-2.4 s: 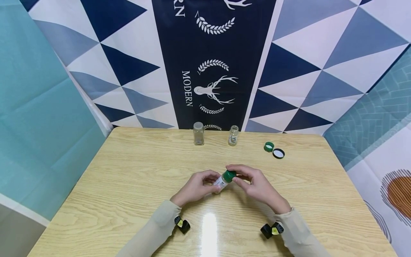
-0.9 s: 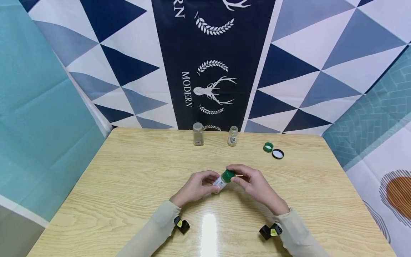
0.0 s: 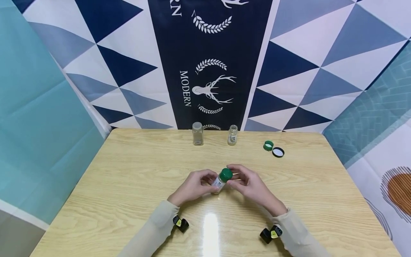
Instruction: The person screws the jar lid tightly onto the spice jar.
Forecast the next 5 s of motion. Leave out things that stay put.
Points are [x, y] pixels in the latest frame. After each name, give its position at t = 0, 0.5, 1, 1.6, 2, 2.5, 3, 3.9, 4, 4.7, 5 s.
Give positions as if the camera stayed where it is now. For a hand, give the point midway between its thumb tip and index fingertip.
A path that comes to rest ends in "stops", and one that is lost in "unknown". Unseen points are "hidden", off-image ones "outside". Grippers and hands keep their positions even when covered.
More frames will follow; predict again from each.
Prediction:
small labeled spice jar with green lid: [222, 180] [220, 180] [215, 181] [214, 181] [214, 182] [213, 181] [210, 180] [198, 171] [197, 170] [191, 164] [190, 162]
left hand: [225, 184] [224, 183] [221, 184] [216, 180] [216, 178] [216, 179] [213, 177] [201, 169] [199, 168] [193, 162] [192, 160]
right hand: [234, 175] [232, 177] [228, 180] [225, 183] [223, 183] [222, 185] [219, 184] [208, 174] [207, 173] [201, 167] [200, 165]

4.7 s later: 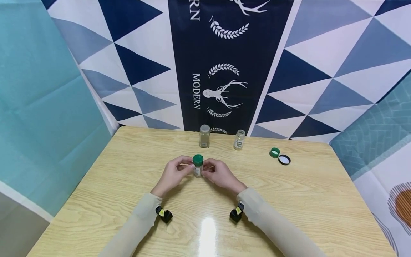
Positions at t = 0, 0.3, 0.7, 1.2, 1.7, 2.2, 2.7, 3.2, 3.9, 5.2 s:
small labeled spice jar with green lid: [198, 166] [197, 164] [194, 160] [190, 155] [187, 151] [185, 147] [183, 144] [182, 142] [177, 140] [177, 140]
left hand: [201, 163] [199, 161] [197, 158] [193, 154] [189, 150] [186, 146] [183, 145] [180, 145] [176, 143] [197, 155]
right hand: [207, 169] [206, 168] [204, 164] [202, 159] [198, 153] [195, 150] [194, 148] [192, 147] [188, 147] [212, 139]

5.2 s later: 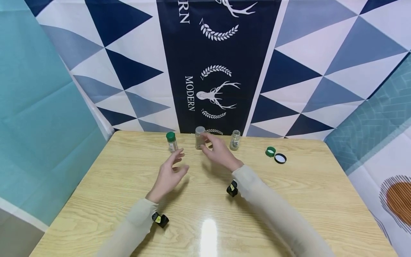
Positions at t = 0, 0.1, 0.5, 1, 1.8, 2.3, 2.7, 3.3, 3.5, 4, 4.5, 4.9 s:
square glass spice jar with shaker top: [200, 138] [200, 138] [200, 138] [200, 138] [200, 141] [202, 148] [204, 152] [205, 155] [205, 156] [207, 159] [208, 162] [209, 165]
left hand: [192, 157] [196, 157] [196, 151] [195, 150] [195, 151] [197, 152] [201, 153] [209, 154] [209, 155] [210, 157] [211, 161] [213, 164]
right hand: [207, 140] [209, 137] [210, 131] [209, 131] [208, 135] [210, 142] [212, 147] [214, 151] [214, 151] [215, 154] [216, 158] [218, 161]

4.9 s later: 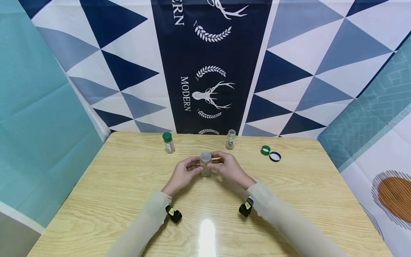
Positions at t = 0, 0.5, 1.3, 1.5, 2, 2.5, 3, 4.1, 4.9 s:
square glass spice jar with shaker top: [205, 164] [210, 171] [213, 176] [213, 177] [214, 179] stops
left hand: [209, 163] [212, 170] [216, 175] [216, 176] [217, 179] [218, 182] stops
right hand: [214, 160] [218, 167] [221, 172] [222, 173] [223, 176] [224, 178] [224, 178] [257, 151] [291, 141]

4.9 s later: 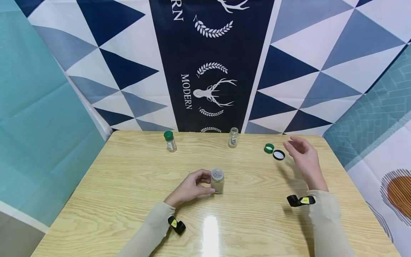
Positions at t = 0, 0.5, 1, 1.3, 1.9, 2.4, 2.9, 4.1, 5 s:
black lid with white liner: [279, 155] [279, 155] [279, 155] [279, 155] [278, 154] [278, 155] [280, 154] [259, 160] [252, 164]
right hand: [295, 139] [299, 139] [295, 144] [290, 146] [287, 151] [286, 153] [287, 151] [268, 157] [260, 161]

